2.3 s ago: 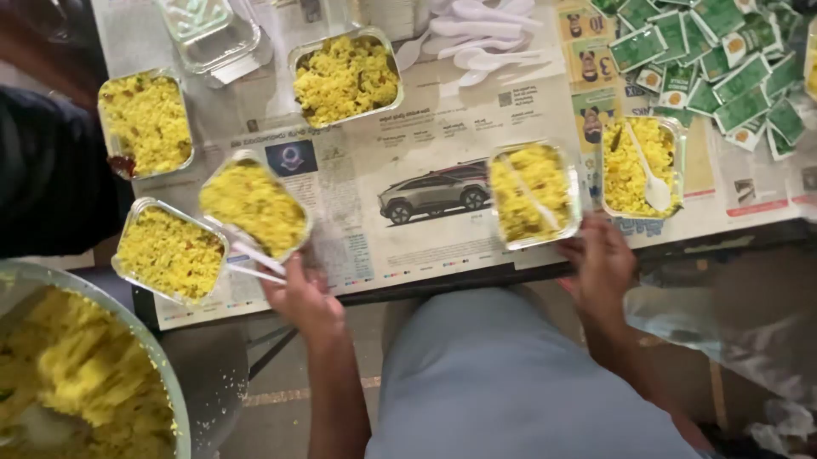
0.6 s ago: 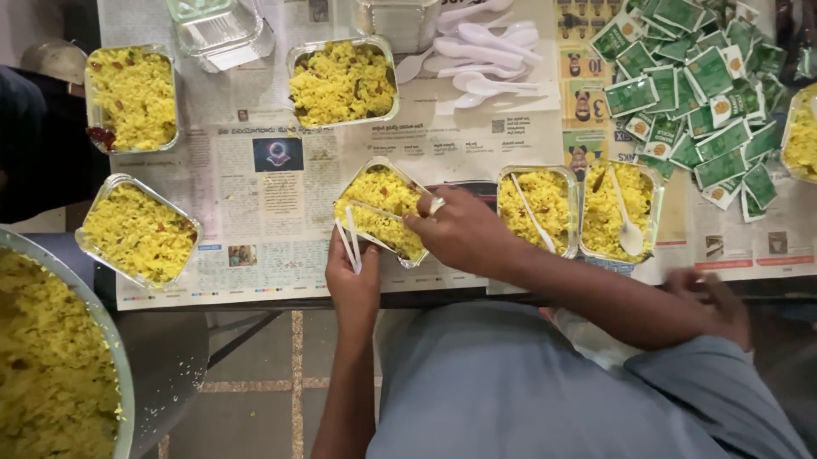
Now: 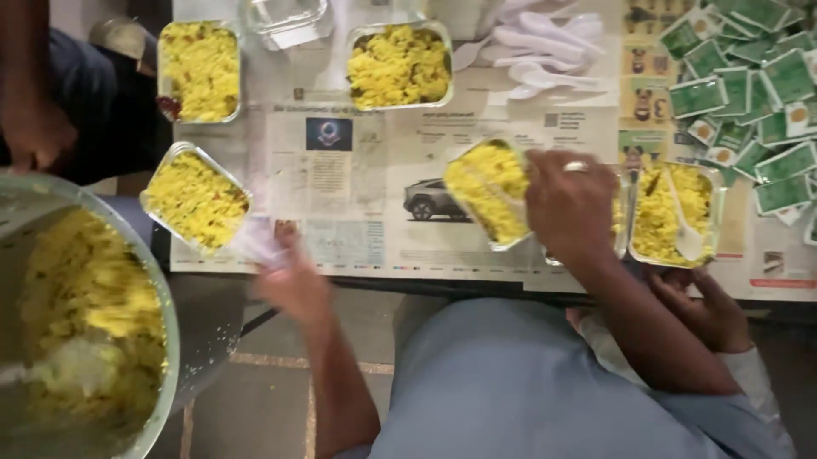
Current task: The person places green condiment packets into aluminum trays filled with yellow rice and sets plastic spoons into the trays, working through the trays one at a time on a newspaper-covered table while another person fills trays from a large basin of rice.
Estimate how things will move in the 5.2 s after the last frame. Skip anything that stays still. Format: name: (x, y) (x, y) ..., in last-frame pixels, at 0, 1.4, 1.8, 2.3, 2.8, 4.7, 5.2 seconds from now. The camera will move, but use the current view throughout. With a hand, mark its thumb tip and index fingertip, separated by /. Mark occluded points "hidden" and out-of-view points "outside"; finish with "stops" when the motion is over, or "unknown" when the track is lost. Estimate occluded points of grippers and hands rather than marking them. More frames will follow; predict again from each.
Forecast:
foil tray of yellow rice: (492, 191) (502, 189) (502, 189) (502, 189) (502, 189) (517, 202) (709, 271)
foil tray of yellow rice: (198, 198) (420, 223) (423, 229) (423, 229) (423, 229) (423, 229) (683, 269)
foil tray of yellow rice with red chili: (200, 71) (200, 71) (200, 71) (200, 71) (200, 71) hidden (593, 252)
bunch of white plastic spoons: (259, 245) (382, 282) (362, 272) (288, 254) (249, 224) hidden hidden
white plastic spoon: hidden hidden (380, 256) (409, 220) outside stops
white plastic spoon: hidden hidden hidden hidden (399, 146) (391, 71) (391, 71)
left hand: (289, 233)/(285, 228) (390, 293)/(421, 255) (375, 267)/(395, 238) (282, 245)/(318, 210) (271, 211)/(296, 178) unknown
right hand: (533, 176)/(530, 154) (422, 307)/(420, 306) (429, 280)/(430, 272) (419, 270)/(418, 242) (402, 151)/(394, 143) (573, 233)/(565, 229) (782, 330)/(767, 320)

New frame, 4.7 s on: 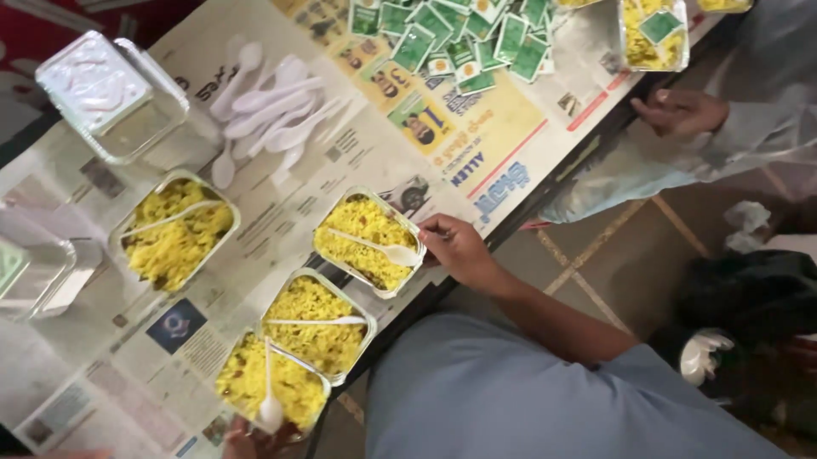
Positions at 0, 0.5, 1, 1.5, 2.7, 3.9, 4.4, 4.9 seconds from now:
foil tray of yellow rice: (369, 242) (547, 158) (624, 78) stops
foil tray of yellow rice: (317, 325) (517, 186) (564, 95) stops
foil tray of yellow rice with red chili: hidden (458, 224) (497, 124) stops
foil tray of yellow rice: (176, 229) (176, 229) (176, 229) (202, 245) (511, 143) stops
foil tray of yellow rice: hidden (195, 372) (195, 372) (178, 384) (399, 235) stops
green condiment packet: hidden hidden hidden hidden hidden hidden (651, 42) (651, 73)
green condiment packet: hidden hidden hidden hidden hidden hidden (685, 24) (686, 57)
green condiment packet: hidden hidden hidden hidden hidden hidden outside (670, 31)
right hand: (422, 235)/(416, 236) (625, 165)/(612, 164) (565, 175)/(551, 170) (254, 235)/(254, 236) (547, 90)/(548, 61) (519, 12)/outside (701, 9)/outside (707, 45)/(716, 21)

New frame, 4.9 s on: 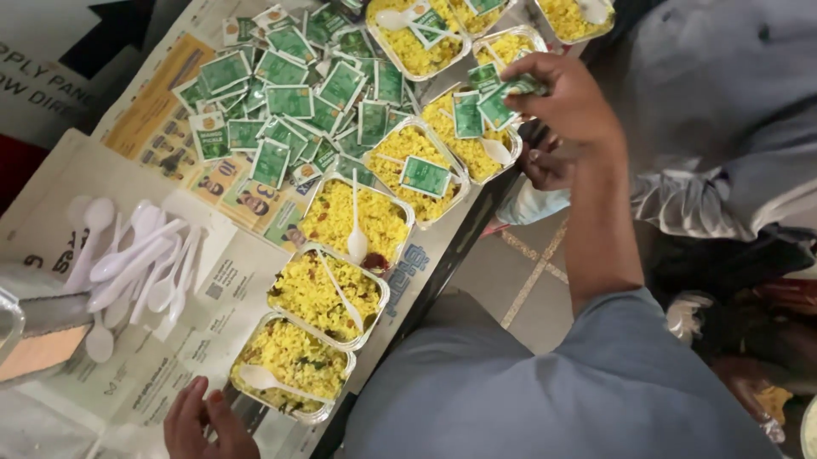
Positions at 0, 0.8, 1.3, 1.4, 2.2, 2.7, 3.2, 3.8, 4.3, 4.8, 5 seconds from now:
foil tray of yellow rice: outside outside outside outside outside outside outside (159, 380) (173, 381) stops
white plastic spoon: hidden hidden hidden hidden hidden hidden (165, 304) (197, 169) (152, 224) (125, 229) (144, 226)
green condiment packet: (498, 106) (338, 217) stops
green condiment packet: (521, 87) (502, 45) (516, 49) (517, 42) (325, 308) (317, 280) stops
green condiment packet: (485, 78) (478, 72) (486, 54) (493, 46) (307, 316) (276, 357) stops
left hand: (215, 393)/(203, 382) (216, 407)/(206, 403) (233, 396)/(224, 388) (232, 396)/(223, 387) outside outside outside (153, 400)/(107, 400) (269, 206)/(258, 195) (233, 317)/(226, 299) (165, 438)/(152, 439)
right hand: (506, 104)/(504, 79) (491, 56)/(499, 34) (481, 71)/(510, 42) (490, 62)/(515, 36) (259, 388)/(231, 338) (192, 328)/(162, 298) (131, 354)/(123, 352) (151, 234)/(162, 212) (81, 303)/(84, 272) (71, 294)/(80, 268) (86, 299)/(85, 269)

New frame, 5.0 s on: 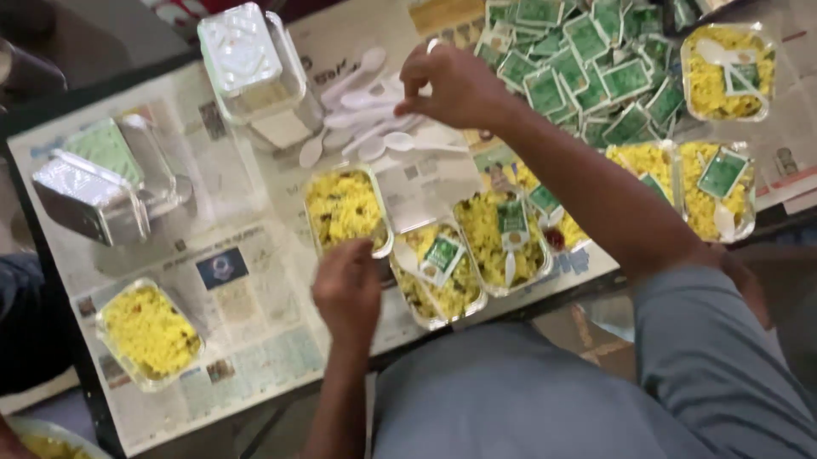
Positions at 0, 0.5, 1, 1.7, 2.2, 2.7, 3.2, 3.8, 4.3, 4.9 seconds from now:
foil tray of yellow rice: (642, 176) (642, 176) (642, 176) (642, 176) (642, 176) (642, 176) (628, 195) hidden hidden hidden
foil tray of yellow rice with red chili: (549, 207) (549, 207) (549, 207) (549, 207) (549, 207) (549, 207) (549, 207) (549, 207) (555, 236) (772, 193)
foil tray of yellow rice: (502, 238) (502, 238) (502, 238) (502, 238) (502, 238) (502, 238) (502, 238) (502, 238) (494, 256) (713, 207)
foil tray of yellow rice: (437, 270) (437, 270) (437, 270) (437, 270) (437, 270) (437, 270) (419, 264) (405, 267) (412, 277) (682, 240)
white plastic spoon: (398, 92) (372, 175) (349, 196) (344, 194) (326, 194) (334, 209) stops
left hand: (372, 250)/(371, 244) (329, 258)/(321, 240) (284, 270)/(273, 253) (292, 266)/(274, 236) (290, 258)/(271, 231) (321, 280)/(336, 274) (381, 266)/(389, 259) (355, 260)/(375, 257) (363, 273)/(375, 290) (622, 236)/(610, 236)
right hand: (395, 115)/(411, 94) (353, 209)/(362, 179) (348, 233)/(350, 222) (330, 239)/(324, 216) (329, 239)/(329, 229) (654, 233)/(659, 226) (693, 235)/(686, 230) (814, 186)/(805, 177) (620, 258)/(608, 252) (801, 261)/(800, 247)

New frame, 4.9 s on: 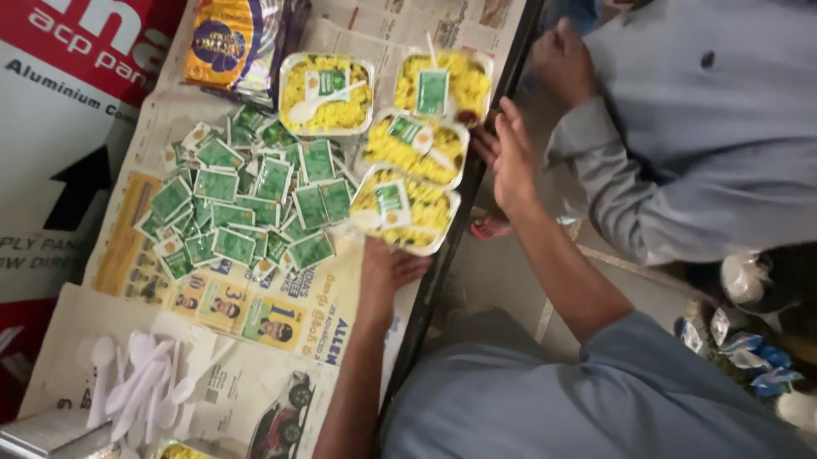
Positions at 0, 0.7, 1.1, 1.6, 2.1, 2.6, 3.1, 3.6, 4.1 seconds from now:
foil tray of yellow rice: (403, 210) (394, 140) stops
foil tray of yellow rice: (185, 451) (185, 451) outside (293, 382) (404, 165) stops
left hand: (377, 242)/(390, 233) (324, 412)/(326, 403) outside outside outside outside outside outside outside
right hand: (503, 119)/(501, 101) (395, 221)/(389, 222) outside (318, 383)/(315, 381) (420, 248)/(421, 235) (314, 435)/(306, 432) (310, 438)/(302, 432) outside/(292, 447) (297, 456)/(294, 444)

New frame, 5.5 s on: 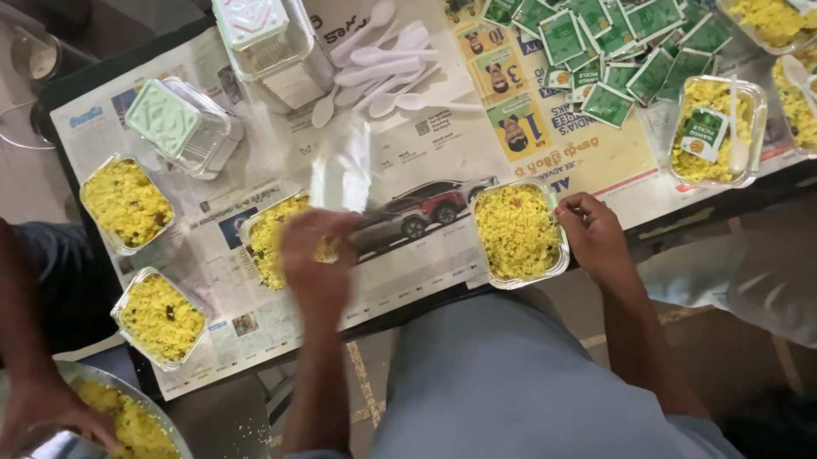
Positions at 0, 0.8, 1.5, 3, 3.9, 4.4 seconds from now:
foil tray of yellow rice: (518, 232) (432, 221) (434, 216) (429, 210) (432, 209) (488, 223)
empty foil tray: (342, 168) (167, 106) (167, 106) hidden hidden hidden
white plastic spoon: hidden hidden (471, 81) (433, 204) stops
left hand: (350, 228)/(351, 220) (188, 153)/(205, 172) (408, 246)/(405, 230) (339, 252)/(288, 255) (373, 263)/(372, 259) (353, 281)/(345, 268)
right hand: (559, 212)/(557, 213) (485, 137)/(491, 121) (494, 110)/(501, 101) (473, 206)/(444, 190) (483, 213)/(481, 213) (537, 230)/(538, 232)

